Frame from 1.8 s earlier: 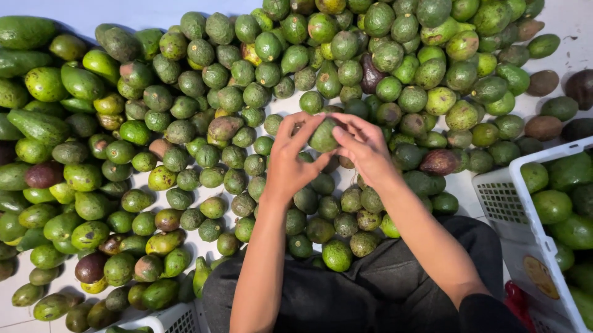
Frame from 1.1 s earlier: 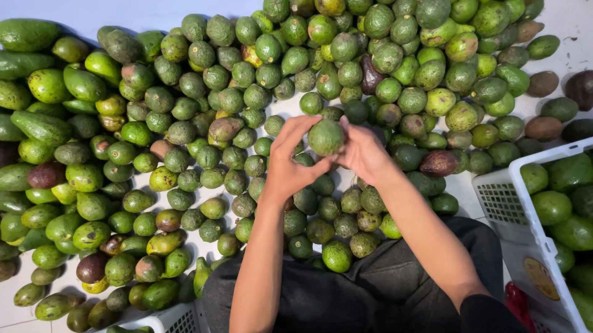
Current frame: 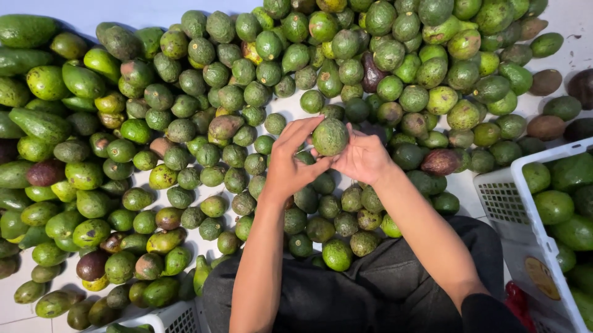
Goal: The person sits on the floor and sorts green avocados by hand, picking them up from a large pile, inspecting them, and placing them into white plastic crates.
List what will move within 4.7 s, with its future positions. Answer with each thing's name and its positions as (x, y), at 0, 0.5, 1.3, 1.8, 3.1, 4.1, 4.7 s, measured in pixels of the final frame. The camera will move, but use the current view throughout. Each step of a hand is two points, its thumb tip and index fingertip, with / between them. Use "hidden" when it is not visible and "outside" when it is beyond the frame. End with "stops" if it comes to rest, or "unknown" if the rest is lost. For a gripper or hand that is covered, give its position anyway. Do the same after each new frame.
rough dull green avocado: (330, 137) (310, 146) hidden hidden hidden hidden hidden
green avocado with brown patch: (145, 222) (145, 222) (145, 222) (145, 222) (223, 139) (323, 120) (339, 123)
left hand: (334, 155)/(323, 116) (315, 166)/(300, 127) unknown
right hand: (343, 124)/(332, 131) (338, 131)/(321, 135) (370, 102)/(352, 101) (371, 107)/(355, 106) (336, 134)/(331, 112) (336, 132)/(337, 108) (326, 138)/(346, 107)

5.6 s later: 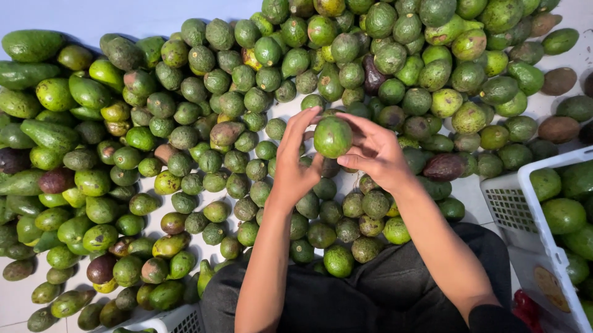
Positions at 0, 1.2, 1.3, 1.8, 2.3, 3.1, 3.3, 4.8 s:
green avocado with brown patch: (333, 137) (335, 135) (332, 134) (334, 133) (331, 133) (337, 133) (329, 131) (138, 249)
left hand: (323, 151)/(320, 108) (338, 149)/(328, 115) (335, 149)/(326, 116) (346, 152)/(326, 115) (343, 151)/(322, 111) (342, 147)/(329, 115) (340, 149)/(318, 110) (174, 241)/(126, 226)
right hand: (337, 159)/(339, 116) (325, 156)/(344, 115) (325, 156)/(343, 115) (334, 148)/(341, 115) (343, 134)/(341, 112) (327, 149)/(348, 117) (336, 144)/(350, 113) (352, 137)/(362, 105)

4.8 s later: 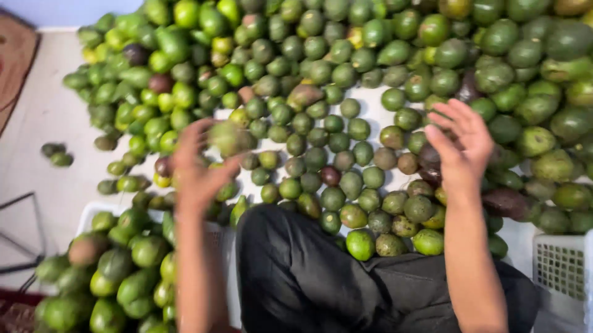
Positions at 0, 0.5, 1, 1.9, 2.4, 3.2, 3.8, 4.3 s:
glossy bright green avocado: (198, 140) (198, 140) (198, 140) (207, 120) (214, 107) (409, 114) (410, 114) (418, 113)
right hand: (428, 127)/(450, 102) (424, 128)/(442, 106) (435, 131)/(450, 110) (432, 129)/(450, 107) (426, 127)/(443, 106) (417, 121)/(419, 106) (417, 123)/(422, 107) (418, 130)/(432, 99)

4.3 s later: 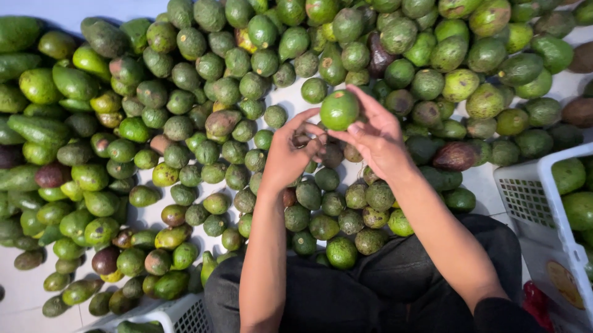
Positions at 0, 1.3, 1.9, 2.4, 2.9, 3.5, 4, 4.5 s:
glossy bright green avocado: (339, 110) (335, 125) (336, 116) (343, 109) (326, 109) (336, 110) (332, 112) (326, 110)
left hand: (324, 140)/(322, 109) (336, 151)/(325, 105) (340, 132)/(322, 98) (348, 133)/(335, 94) (333, 130)/(309, 89) (348, 133)/(325, 90) (335, 132)/(317, 88) (334, 132)/(312, 90)
right hand: (346, 128)/(347, 89) (339, 146)/(345, 106) (340, 128)/(338, 99) (341, 119)/(348, 99) (345, 116)/(331, 104) (338, 126)/(352, 100) (333, 128)/(340, 96) (325, 135)/(343, 93)

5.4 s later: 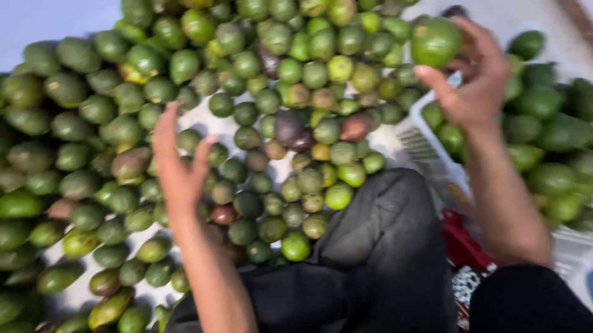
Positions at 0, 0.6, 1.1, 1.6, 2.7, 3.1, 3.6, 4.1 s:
glossy bright green avocado: (435, 43) outside outside hidden hidden hidden hidden hidden
left hand: (212, 138)/(175, 109) (214, 144)/(172, 114) (198, 142)/(154, 115) (184, 144)/(146, 121) (192, 160)/(167, 144) (198, 159)/(173, 144) stops
right hand: (417, 66)/(454, 20) outside outside (461, 115)/(484, 92) (286, 107)/(279, 84) (268, 111)/(252, 89) (290, 101)/(285, 79) (278, 108)/(280, 78)

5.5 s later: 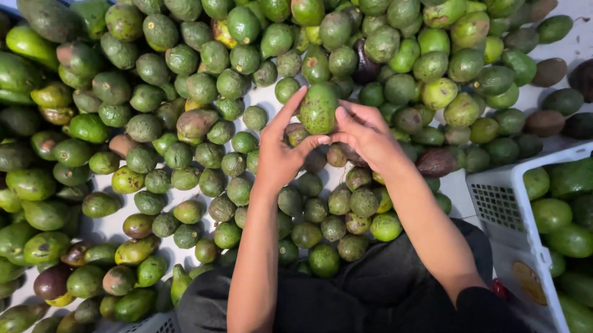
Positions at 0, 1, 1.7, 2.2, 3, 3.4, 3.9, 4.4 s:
speckled oval green avocado: (319, 109) (320, 110) (307, 120) (300, 126) (314, 117) (312, 115) (307, 112) (322, 112)
left hand: (327, 137)/(301, 86) (329, 133)/(304, 94) (297, 126)/(311, 116) (310, 158)/(296, 99) (313, 140)/(304, 89) (321, 144)/(299, 87) (313, 133)/(290, 85) (328, 137)/(306, 84)
right hand: (336, 110)/(325, 100) (329, 117)/(326, 95) (309, 139)/(311, 110) (329, 126)/(320, 122) (318, 146)/(328, 91) (315, 150)/(324, 89) (319, 141)/(328, 92) (330, 126)/(323, 97)

